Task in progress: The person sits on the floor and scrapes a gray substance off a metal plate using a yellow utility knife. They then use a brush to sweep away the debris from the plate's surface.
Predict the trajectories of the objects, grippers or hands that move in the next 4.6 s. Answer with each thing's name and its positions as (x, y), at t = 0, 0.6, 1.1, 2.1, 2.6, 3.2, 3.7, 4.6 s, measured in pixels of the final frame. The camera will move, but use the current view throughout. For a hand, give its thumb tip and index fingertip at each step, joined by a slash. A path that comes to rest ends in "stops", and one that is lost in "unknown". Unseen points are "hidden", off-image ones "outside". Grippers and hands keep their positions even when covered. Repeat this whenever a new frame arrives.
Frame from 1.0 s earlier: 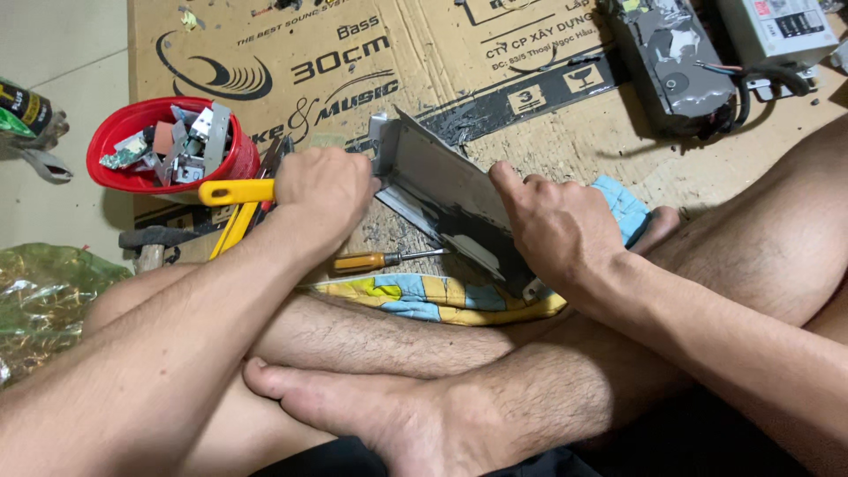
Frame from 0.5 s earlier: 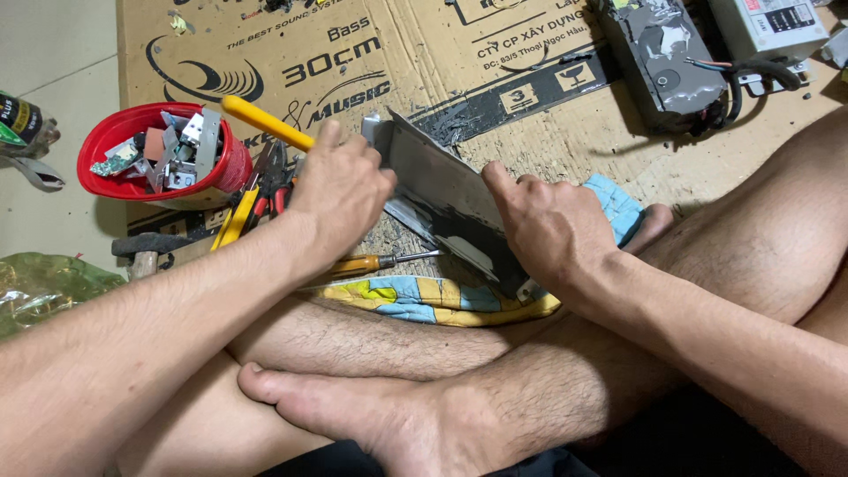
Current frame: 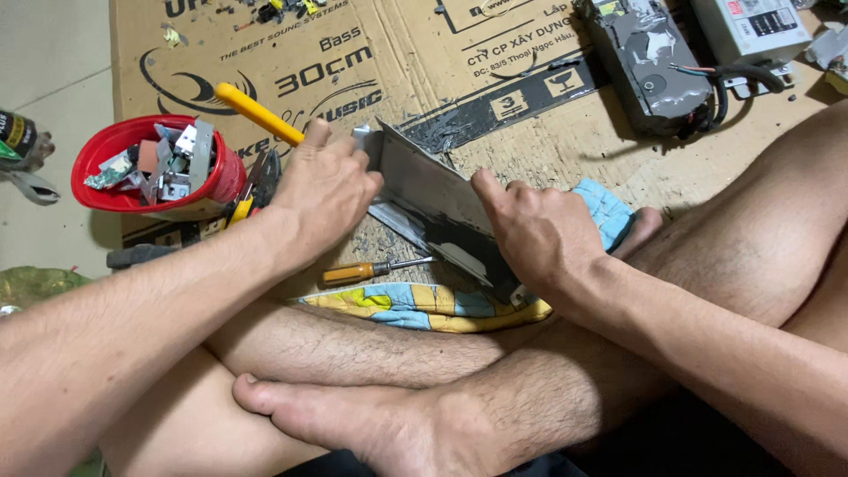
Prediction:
yellow-handled scraper knife: (294, 135) (240, 202) (267, 264) (321, 234) (332, 230) (235, 237) (235, 261) (258, 271)
gray metal plate: (435, 212) (466, 162) (411, 185) (429, 239) (367, 212) (394, 259) (405, 261) (403, 264)
left hand: (350, 187)/(344, 192) (340, 157)/(355, 174) (386, 204)/(379, 207) (408, 231)/(403, 235) (429, 253)/(418, 244) (395, 253)/(382, 251) (397, 241)/(384, 247) (418, 258)/(402, 256)
right hand: (514, 208)/(495, 200) (489, 213)/(493, 201) (485, 143)/(491, 112) (477, 243)/(489, 235) (479, 242)/(490, 235) (466, 249)/(472, 241) (471, 237)/(472, 233) (475, 236)/(474, 231)

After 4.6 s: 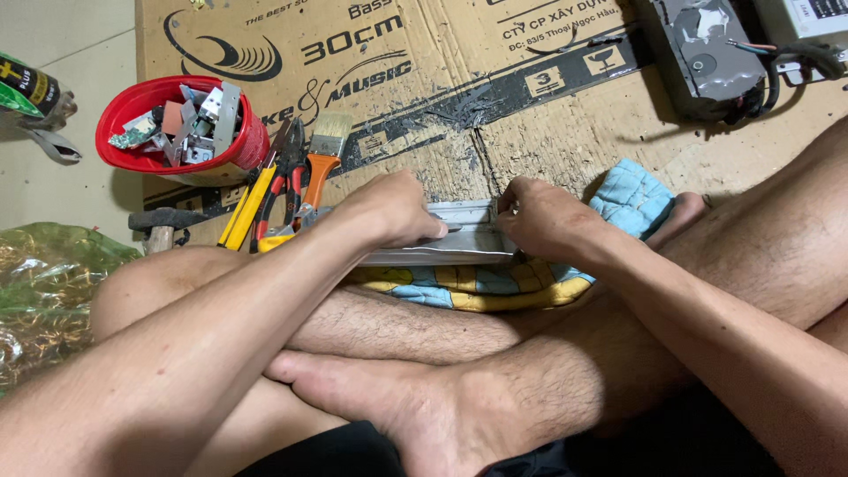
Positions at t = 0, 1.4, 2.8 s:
yellow-handled scraper knife: (281, 242) (347, 185) (370, 172)
left hand: (443, 237)/(425, 235) (434, 204)/(432, 207) (462, 210)/(451, 206)

